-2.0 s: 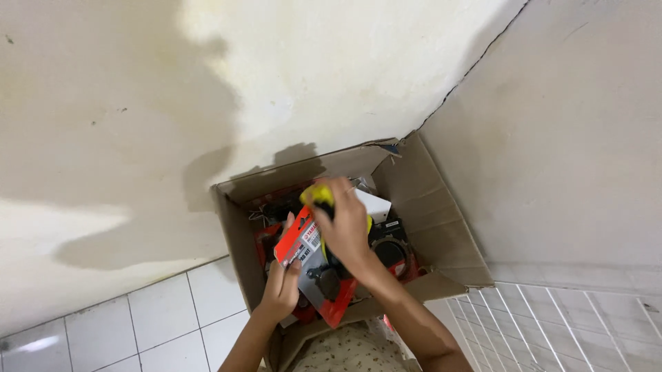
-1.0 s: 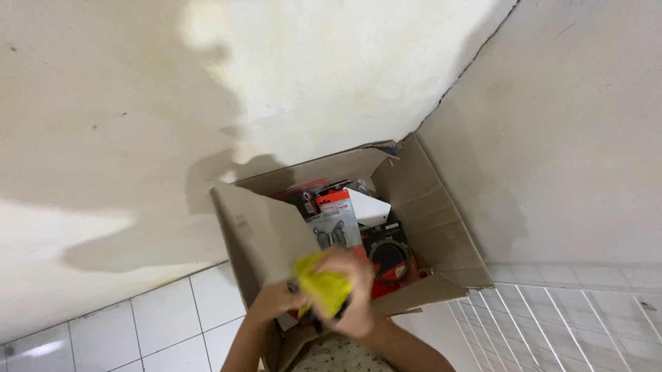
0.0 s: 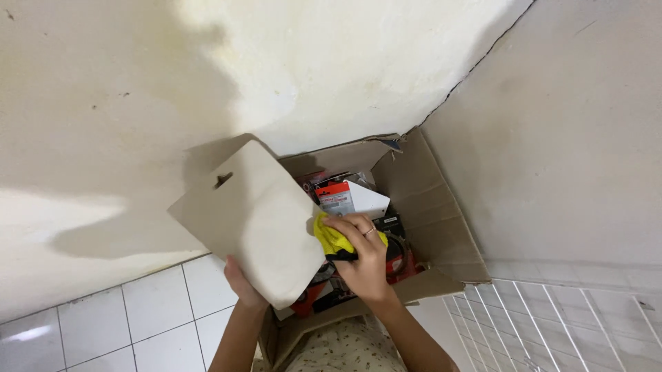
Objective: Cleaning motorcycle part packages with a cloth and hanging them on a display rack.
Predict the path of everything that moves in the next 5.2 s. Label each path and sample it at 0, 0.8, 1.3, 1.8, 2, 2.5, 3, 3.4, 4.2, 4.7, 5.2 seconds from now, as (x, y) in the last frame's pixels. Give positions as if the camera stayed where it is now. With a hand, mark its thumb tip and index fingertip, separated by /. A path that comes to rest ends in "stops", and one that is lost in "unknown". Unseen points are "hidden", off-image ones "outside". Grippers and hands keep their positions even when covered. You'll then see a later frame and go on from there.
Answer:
red and grey Yamaha brake pad package: (253, 222) (260, 220) (257, 219) (252, 213) (259, 217) (262, 217) (265, 218) (264, 220) (272, 227) (285, 224) (283, 230)
yellow cloth with black edging: (339, 237) (372, 238) (339, 248) (369, 249) (349, 237) (354, 241) (348, 221) (334, 226) (352, 241) (357, 278) (320, 245)
left hand: (227, 252)/(255, 226) (221, 242)/(248, 218) (214, 244)/(250, 213) (204, 249)/(241, 226) (214, 241)/(255, 218) (214, 248)/(251, 217) (260, 253)/(250, 231) (235, 249)/(256, 228) (238, 270)/(259, 234) (256, 253)/(274, 229) (264, 240)/(292, 217)
right hand: (333, 247)/(328, 219) (364, 242)/(362, 233) (321, 276)/(323, 279) (359, 255)/(379, 233) (349, 249)/(350, 222) (344, 248)/(349, 225) (334, 232)/(347, 200) (315, 246)/(323, 211) (339, 234)/(361, 205) (324, 260)/(337, 221) (302, 250)/(312, 228)

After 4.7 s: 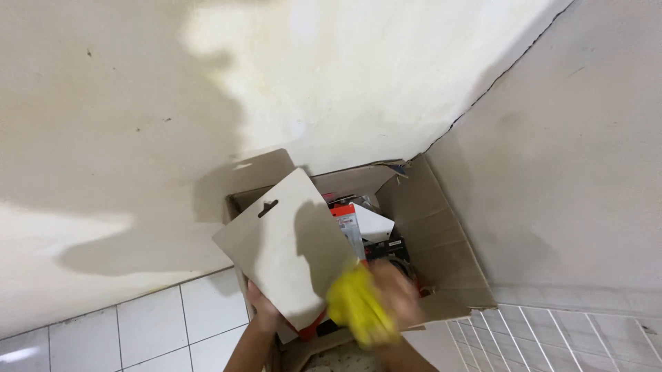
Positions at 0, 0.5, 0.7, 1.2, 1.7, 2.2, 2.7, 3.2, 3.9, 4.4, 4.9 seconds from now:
red and grey Yamaha brake pad package: (289, 248) (286, 253) (303, 261) (301, 251) (307, 246) (281, 271) (310, 239) (444, 297) hidden hidden hidden
yellow cloth with black edging: (360, 304) (323, 269) (280, 313) (263, 300) (270, 247) (335, 241) (369, 297) stops
left hand: (259, 277)/(277, 253) (268, 263)/(295, 241) (268, 264)/(290, 241) (271, 269)/(288, 246) (274, 266)/(296, 250) (240, 274)/(270, 244) (290, 256)/(303, 245) unknown
right hand: (327, 284)/(340, 244) (306, 273)/(316, 252) (262, 323)/(273, 286) (234, 314)/(232, 284) (248, 265)/(238, 249) (325, 231)/(322, 212) (312, 301)/(324, 253) (445, 340)/(439, 325) unknown

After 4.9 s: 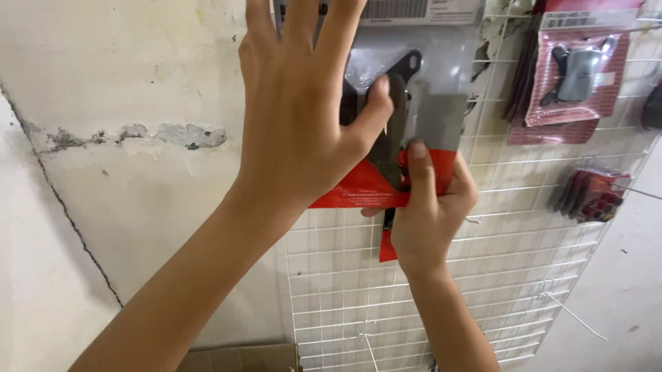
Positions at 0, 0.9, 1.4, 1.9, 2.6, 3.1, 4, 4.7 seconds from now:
red and grey Yamaha brake pad package: (374, 72) (331, 106) (263, 192) hidden hidden hidden hidden hidden
left hand: (367, 91)/outside (315, 129)/(303, 72) (160, 265)/(118, 228) unknown
right hand: (421, 146)/(403, 153) (360, 147)/(358, 141) (381, 193)/(407, 187) outside outside outside outside outside

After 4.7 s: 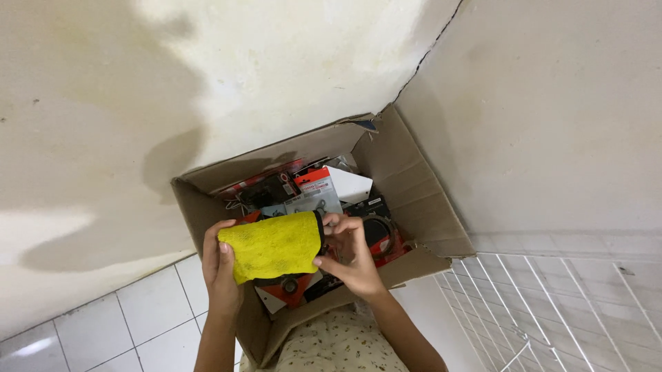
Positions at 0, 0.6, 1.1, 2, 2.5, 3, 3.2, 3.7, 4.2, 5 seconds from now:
yellow cloth with black edging: (272, 246) (268, 246) (269, 245) (342, 269) (328, 249) (341, 225) (339, 230) (334, 283) (363, 260) (339, 249)
red and grey Yamaha brake pad package: (319, 194) (319, 194) (319, 194) (320, 209) (306, 191) (321, 171) (249, 202) (218, 221) (244, 221) (233, 215)
left hand: (225, 242)/(235, 225) (218, 249)/(222, 233) (228, 248)/(228, 235) (320, 202)/(334, 197) (310, 193)/(310, 197) (280, 189)/(243, 149) (296, 243)/(259, 173) (213, 269)/(252, 182) (243, 278)/(247, 225) (194, 255)/(232, 214)
right hand: (315, 264)/(324, 235) (319, 247)/(321, 245) (314, 262)/(311, 221) (316, 291)/(314, 263) (323, 259)/(320, 242) (343, 225)/(341, 213) (317, 240)/(308, 234) (334, 280)/(338, 262) (338, 273)/(345, 233) (318, 245)/(324, 230)

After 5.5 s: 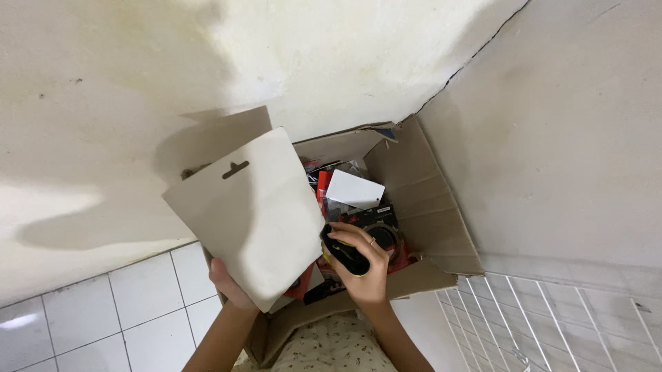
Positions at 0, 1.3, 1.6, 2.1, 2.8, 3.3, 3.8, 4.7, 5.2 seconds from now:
yellow cloth with black edging: (344, 251) (347, 260) (340, 253) (362, 271) (350, 256) (364, 260) (329, 277) (308, 294) (330, 246)
red and grey Yamaha brake pad package: (251, 217) (271, 233) (264, 229) (257, 224) (249, 222) (235, 214) (238, 214) (269, 208) (256, 212)
left hand: (218, 260)/(250, 224) (214, 267)/(261, 231) (222, 266)/(260, 235) (200, 247)/(238, 213) (200, 262)/(235, 223) (180, 257)/(220, 213) (183, 252)/(219, 212) (223, 238)/(267, 209) (217, 237)/(265, 207)
right hand: (326, 251)/(332, 233) (330, 250)/(333, 235) (324, 246)/(329, 231) (345, 275)/(374, 267) (331, 248)/(335, 234) (350, 245)/(354, 234) (313, 264)/(316, 256) (288, 278)/(287, 257) (324, 250)/(364, 191)

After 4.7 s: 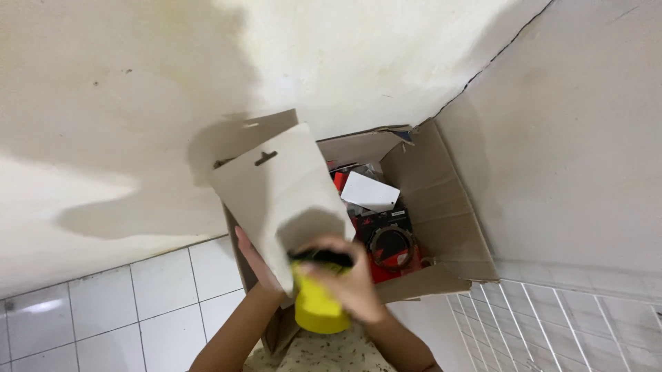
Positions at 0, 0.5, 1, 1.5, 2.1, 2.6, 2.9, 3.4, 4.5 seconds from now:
yellow cloth with black edging: (321, 291) (343, 247) (346, 242) (325, 261) (334, 255) (327, 256) (361, 233) (317, 266) (352, 235)
red and grey Yamaha brake pad package: (284, 207) (272, 209) (282, 218) (276, 213) (278, 214) (278, 212) (274, 208) (269, 212) (283, 220)
left hand: (239, 232)/(281, 208) (234, 230)/(281, 205) (247, 227)/(292, 205) (234, 227)/(285, 197) (235, 227)/(286, 201) (237, 226)/(285, 201) (233, 225)/(280, 202) (227, 224)/(272, 202) (244, 235)/(287, 213)
right hand: (302, 274)/(302, 254) (337, 250)/(380, 195) (345, 239)/(354, 219) (324, 264)/(335, 234) (342, 249)/(351, 221) (337, 261)/(331, 253) (357, 250)/(374, 234) (328, 292)/(323, 272) (340, 245)/(347, 216)

